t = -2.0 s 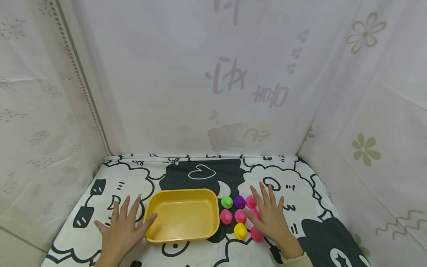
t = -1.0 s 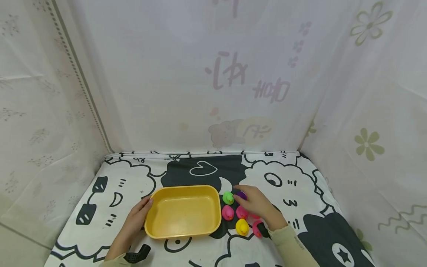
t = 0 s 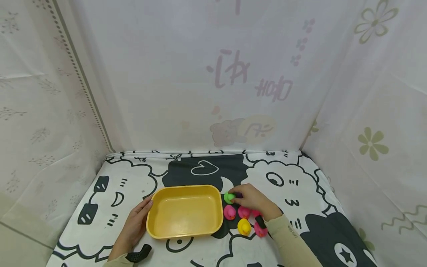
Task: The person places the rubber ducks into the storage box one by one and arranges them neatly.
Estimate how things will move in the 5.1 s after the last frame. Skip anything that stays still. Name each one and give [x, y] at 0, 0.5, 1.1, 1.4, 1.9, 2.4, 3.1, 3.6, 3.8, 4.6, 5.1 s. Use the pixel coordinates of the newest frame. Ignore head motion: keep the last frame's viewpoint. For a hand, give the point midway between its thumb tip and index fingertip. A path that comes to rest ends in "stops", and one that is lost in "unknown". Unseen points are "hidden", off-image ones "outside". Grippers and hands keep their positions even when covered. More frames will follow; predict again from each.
green rubber duck: [230, 198] [230, 197] [231, 191] [227, 187] [210, 187] [197, 188] [175, 198] [171, 204] [170, 205] [166, 205] [166, 204]
right hand: [225, 199] [224, 198] [225, 191] [221, 186] [204, 186] [190, 188] [168, 197] [163, 203] [162, 204] [159, 205] [164, 200]

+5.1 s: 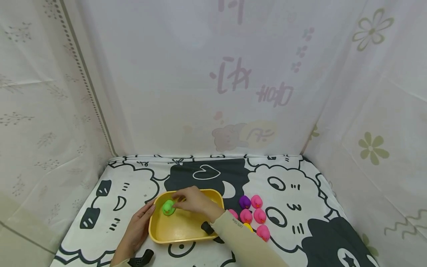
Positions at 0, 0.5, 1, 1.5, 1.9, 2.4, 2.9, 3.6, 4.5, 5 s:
right hand: [166, 204] [184, 194] [217, 187] [238, 194] [236, 201] [240, 203] [241, 204] [240, 204] [239, 202] [238, 200]

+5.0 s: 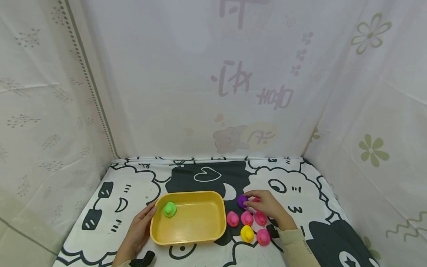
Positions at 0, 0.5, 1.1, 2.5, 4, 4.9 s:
purple rubber duck: [243, 201] [238, 195] [222, 190] [186, 206] stops
right hand: [238, 201] [233, 194] [217, 190] [178, 206] [180, 213] [179, 211]

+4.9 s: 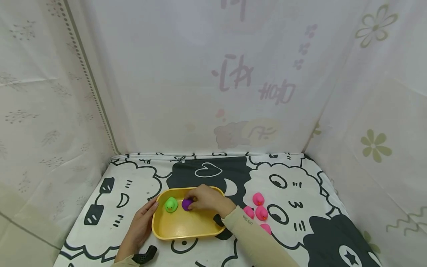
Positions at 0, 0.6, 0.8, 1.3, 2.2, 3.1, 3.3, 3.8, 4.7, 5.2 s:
right hand: [180, 207] [190, 197] [196, 193] [229, 183] [255, 200] [254, 200] [255, 200] [255, 200] [254, 200] [249, 196]

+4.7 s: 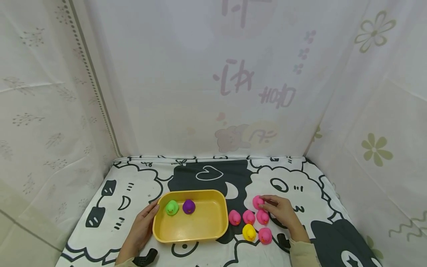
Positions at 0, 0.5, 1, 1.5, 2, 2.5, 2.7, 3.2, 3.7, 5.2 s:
pink rubber duck: [258, 202] [254, 198] [241, 196] [226, 192] [207, 202] [203, 205] stops
right hand: [255, 203] [250, 199] [236, 197] [222, 194] [202, 202] [197, 205] [196, 206] [196, 208] [196, 208] [225, 196]

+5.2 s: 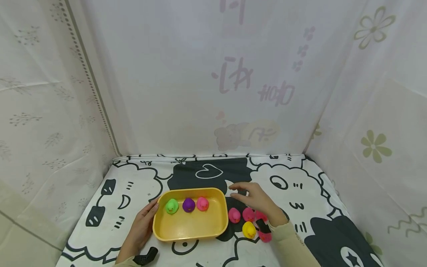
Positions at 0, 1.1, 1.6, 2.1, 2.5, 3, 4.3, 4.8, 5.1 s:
pink rubber duck: [261, 215] [261, 215] [262, 214] [262, 214] [262, 214] [262, 214] [257, 209] [253, 204] [246, 199]
right hand: [225, 194] [256, 207] [258, 213] [258, 217] [258, 216] [258, 216] [253, 210] [249, 205] [242, 201]

